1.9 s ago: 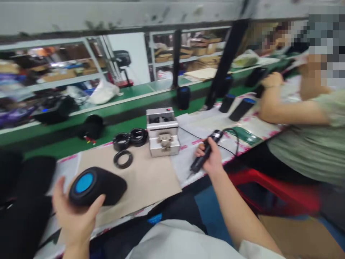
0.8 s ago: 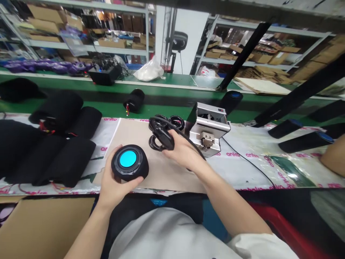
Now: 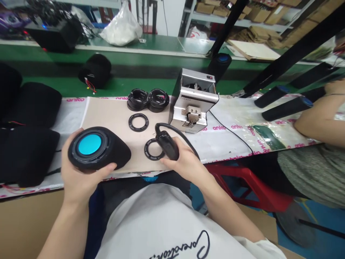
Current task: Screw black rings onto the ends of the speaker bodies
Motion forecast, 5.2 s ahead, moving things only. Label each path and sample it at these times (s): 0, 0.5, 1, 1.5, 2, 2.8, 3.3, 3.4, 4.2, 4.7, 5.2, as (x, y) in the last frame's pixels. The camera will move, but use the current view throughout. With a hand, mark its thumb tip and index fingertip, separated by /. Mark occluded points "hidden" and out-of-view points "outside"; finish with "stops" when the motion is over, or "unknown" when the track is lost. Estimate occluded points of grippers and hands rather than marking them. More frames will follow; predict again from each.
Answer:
black electric screwdriver: (168, 146) (152, 131) (144, 150) (168, 148) (188, 148) (210, 139) (201, 143) (202, 144) (205, 148) (230, 140) (207, 143)
black speaker body with blue end: (99, 150) (99, 148) (95, 148) (96, 144) (98, 145) (136, 146) (151, 156) (154, 156) (154, 167) (157, 150) (159, 149)
black plastic ring: (154, 149) (154, 149) (154, 149) (154, 149) (154, 149) (172, 126) (174, 133) (174, 135) (175, 138) (186, 129) (158, 147)
left hand: (120, 162)/(78, 130) (121, 162)/(79, 130) (116, 158)/(71, 130) (115, 154)/(70, 127) (117, 155)/(72, 128) (151, 157)/(125, 125) (146, 176)/(132, 125) (147, 178)/(147, 128) (151, 195)/(155, 132) (168, 168)/(156, 128) (170, 174)/(155, 124)
right hand: (163, 158)/(164, 143) (164, 141)/(153, 130) (154, 160)/(147, 150) (170, 156)/(168, 146) (185, 153)/(182, 143) (176, 144)/(188, 131) (175, 144)/(187, 137) (175, 146)/(188, 139) (179, 150)/(189, 143) (189, 147)/(200, 136) unknown

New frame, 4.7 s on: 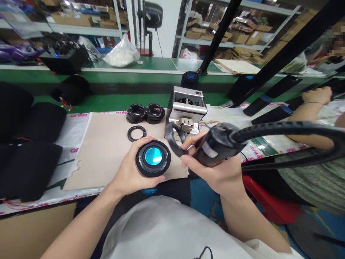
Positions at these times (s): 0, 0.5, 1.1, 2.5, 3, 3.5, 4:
black electric screwdriver: (213, 147) (195, 151) (175, 154) (205, 145) (282, 153) (294, 90) (230, 82)
black plastic ring: (176, 139) (154, 156) (152, 157) (153, 159) (152, 159) stops
left hand: (164, 177)/(152, 139) (166, 181)/(151, 135) (167, 179)/(147, 132) (168, 173)/(152, 139) unknown

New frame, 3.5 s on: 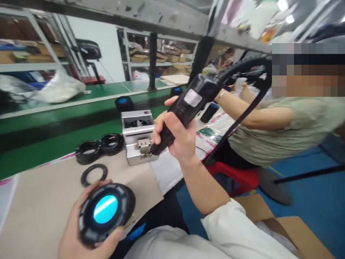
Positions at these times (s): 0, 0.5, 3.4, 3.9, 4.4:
black electric screwdriver: (183, 112) (147, 110) hidden hidden (90, 121)
black speaker body with blue end: (105, 212) (106, 212) (105, 203) (105, 204) (104, 207)
black plastic ring: (104, 210) (105, 210) (105, 201) stops
right hand: (165, 111)/(167, 107) (134, 108)/(139, 117) unknown

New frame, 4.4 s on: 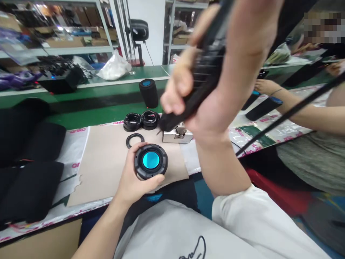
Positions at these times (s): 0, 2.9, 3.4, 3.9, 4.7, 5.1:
black electric screwdriver: (202, 68) hidden hidden (222, 148) (221, 150) (217, 140)
black speaker body with blue end: (151, 163) (152, 159) (132, 164) (89, 103) (67, 113) (67, 113)
black speaker body with blue end: (148, 94) (148, 94) (148, 94) (148, 94) (99, 78) (102, 161)
black plastic ring: (151, 160) (150, 157) (126, 157) hidden hidden hidden
left hand: (165, 173)/(145, 145) (167, 191)/(153, 137) (143, 183)/(128, 152) (94, 93)/(90, 94) (103, 78)/(73, 65) (114, 165)/(81, 151)

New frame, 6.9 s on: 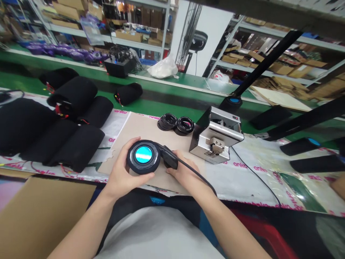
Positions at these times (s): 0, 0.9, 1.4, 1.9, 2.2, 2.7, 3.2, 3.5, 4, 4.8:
black electric screwdriver: (169, 157) (185, 159) (181, 163) (182, 159) (185, 163) (209, 168) (210, 171) (221, 173) (185, 172) (193, 164)
black speaker body with blue end: (143, 157) (142, 154) (137, 153) (138, 151) (138, 151) (137, 151) (139, 151) (140, 150) (140, 151) (157, 157)
black plastic ring: (171, 160) (176, 160) (174, 165) (177, 165) (179, 164) (180, 171) (180, 171) (180, 171) (180, 171) (188, 164)
left hand: (152, 171)/(138, 139) (154, 166)/(135, 134) (148, 165)/(128, 134) (150, 163)/(130, 132) (149, 163)/(131, 132) (149, 167)/(129, 131) (151, 168)/(131, 131) (152, 169)/(131, 131) (150, 167)/(132, 130) (166, 173)/(149, 136)
right hand: (171, 168)/(171, 158) (180, 169)/(182, 156) (186, 174)/(179, 160) (183, 171)/(184, 161) (184, 174)/(181, 161) (199, 177)/(202, 163) (196, 177)/(200, 168) (206, 177)/(209, 169) (195, 182)/(186, 172) (192, 172)/(189, 159)

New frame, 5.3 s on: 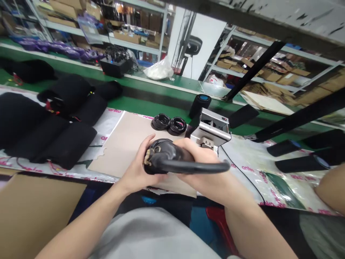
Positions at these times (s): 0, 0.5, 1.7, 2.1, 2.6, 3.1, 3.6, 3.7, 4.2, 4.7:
black electric screwdriver: (170, 155) (185, 146) (183, 155) (181, 152) (178, 163) (179, 151) (180, 150) (182, 150) (178, 151) (178, 154)
black speaker body with blue end: (154, 158) (161, 157) (160, 158) (160, 158) (157, 159) stops
black plastic ring: (172, 160) (161, 156) (161, 157) (161, 157) (158, 157) (160, 155) (158, 158) stops
right hand: (175, 166)/(172, 154) (168, 166)/(171, 139) (165, 170)/(172, 152) (165, 168)/(173, 150) (162, 171)/(170, 149) (164, 169)/(170, 151) (161, 171)/(167, 139) (161, 170)/(167, 142) (162, 170)/(168, 146) (160, 174)/(166, 141)

